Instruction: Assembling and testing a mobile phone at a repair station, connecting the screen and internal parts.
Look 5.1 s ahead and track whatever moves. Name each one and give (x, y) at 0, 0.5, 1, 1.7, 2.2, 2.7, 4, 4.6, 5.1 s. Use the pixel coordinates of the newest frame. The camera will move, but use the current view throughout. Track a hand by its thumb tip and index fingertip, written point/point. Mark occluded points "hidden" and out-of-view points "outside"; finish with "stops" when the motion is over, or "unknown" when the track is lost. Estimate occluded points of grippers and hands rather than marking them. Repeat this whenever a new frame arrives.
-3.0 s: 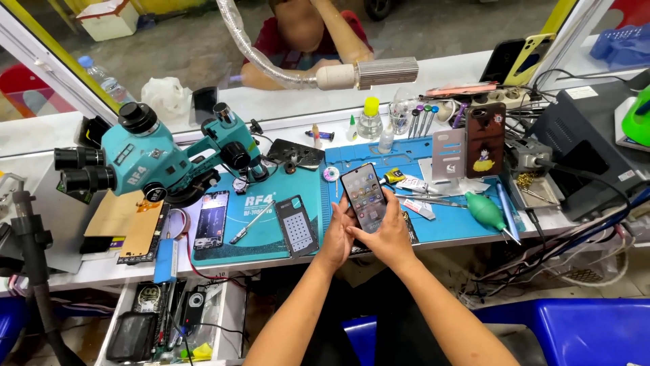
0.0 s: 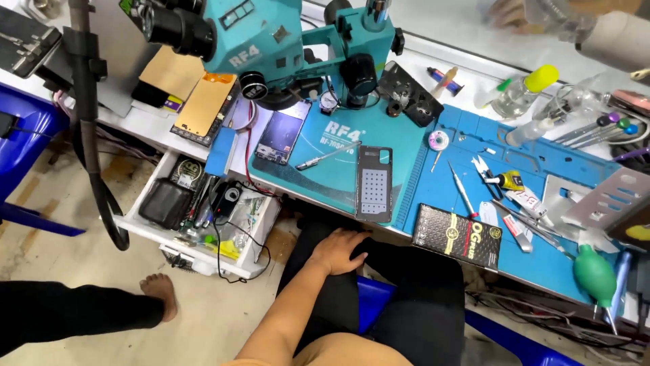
left hand: (367, 255)/(368, 237) (364, 254)/(368, 237) (365, 257)/(367, 243) (364, 358)/(348, 349) (361, 312)/(356, 307) (357, 282)/(350, 278) stops

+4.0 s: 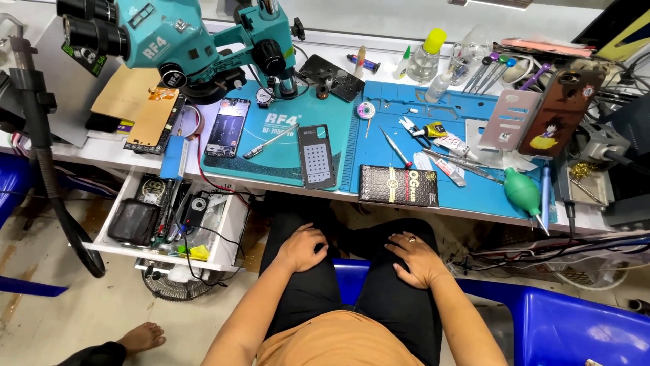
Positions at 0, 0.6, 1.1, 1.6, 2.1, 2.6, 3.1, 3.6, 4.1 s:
left hand: (328, 247)/(326, 247) (328, 247)/(326, 246) (329, 245)/(326, 245) (328, 247)/(324, 247) (327, 249)/(325, 249) (356, 304)/(342, 303) (370, 308)/(359, 305) (373, 272)/(370, 260) (353, 239)/(348, 244)
right hand: (394, 266)/(387, 247) (395, 266)/(387, 248) (394, 265)/(387, 246) (393, 267)/(386, 248) (392, 268)/(385, 249) (389, 283)/(386, 277) (381, 262)/(379, 256) (371, 270)/(373, 254) (350, 237)/(347, 229)

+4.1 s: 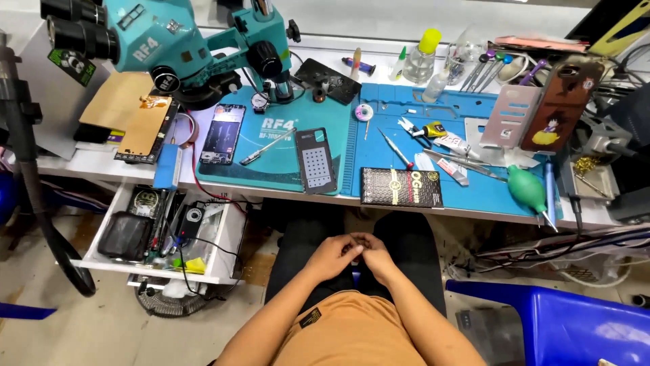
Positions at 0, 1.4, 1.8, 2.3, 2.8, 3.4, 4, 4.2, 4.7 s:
left hand: (360, 247)/(355, 253) (359, 260)/(356, 258) stops

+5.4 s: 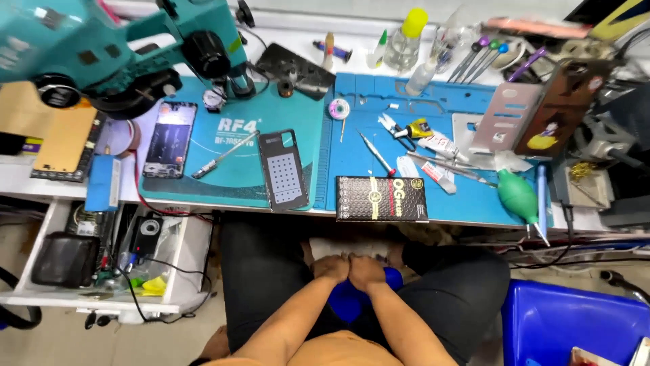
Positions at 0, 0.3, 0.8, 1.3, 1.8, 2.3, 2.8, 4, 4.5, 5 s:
blue plastic chair: (350, 300) (354, 288) (350, 295) (361, 320) (362, 340) stops
left hand: (347, 251)/(342, 265) (355, 248)/(345, 256) (354, 238)/(348, 251) (336, 309)/(335, 303) (344, 323)/(338, 317) (368, 348)/(358, 344) (338, 258)/(330, 259) (325, 197)/(288, 164) stops
right hand: (352, 263)/(354, 261) (355, 252)/(359, 257) (347, 255)/(351, 257) (393, 285)/(386, 277) (386, 291)/(383, 286) (384, 293)/(382, 288) (385, 294)/(383, 288) (380, 217)/(386, 206) stops

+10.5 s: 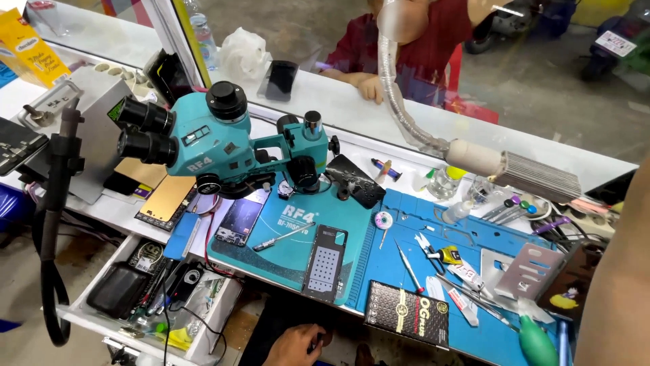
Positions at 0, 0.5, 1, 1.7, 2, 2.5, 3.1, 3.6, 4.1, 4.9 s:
left hand: (320, 344)/(323, 335) (318, 342)/(321, 333) (337, 356)/(345, 346) (390, 306)/(450, 345) (387, 303)/(447, 322) (385, 288)/(457, 313) (382, 284)/(448, 300) (383, 287)/(448, 304) (386, 293)/(444, 307) (386, 290)/(441, 300)

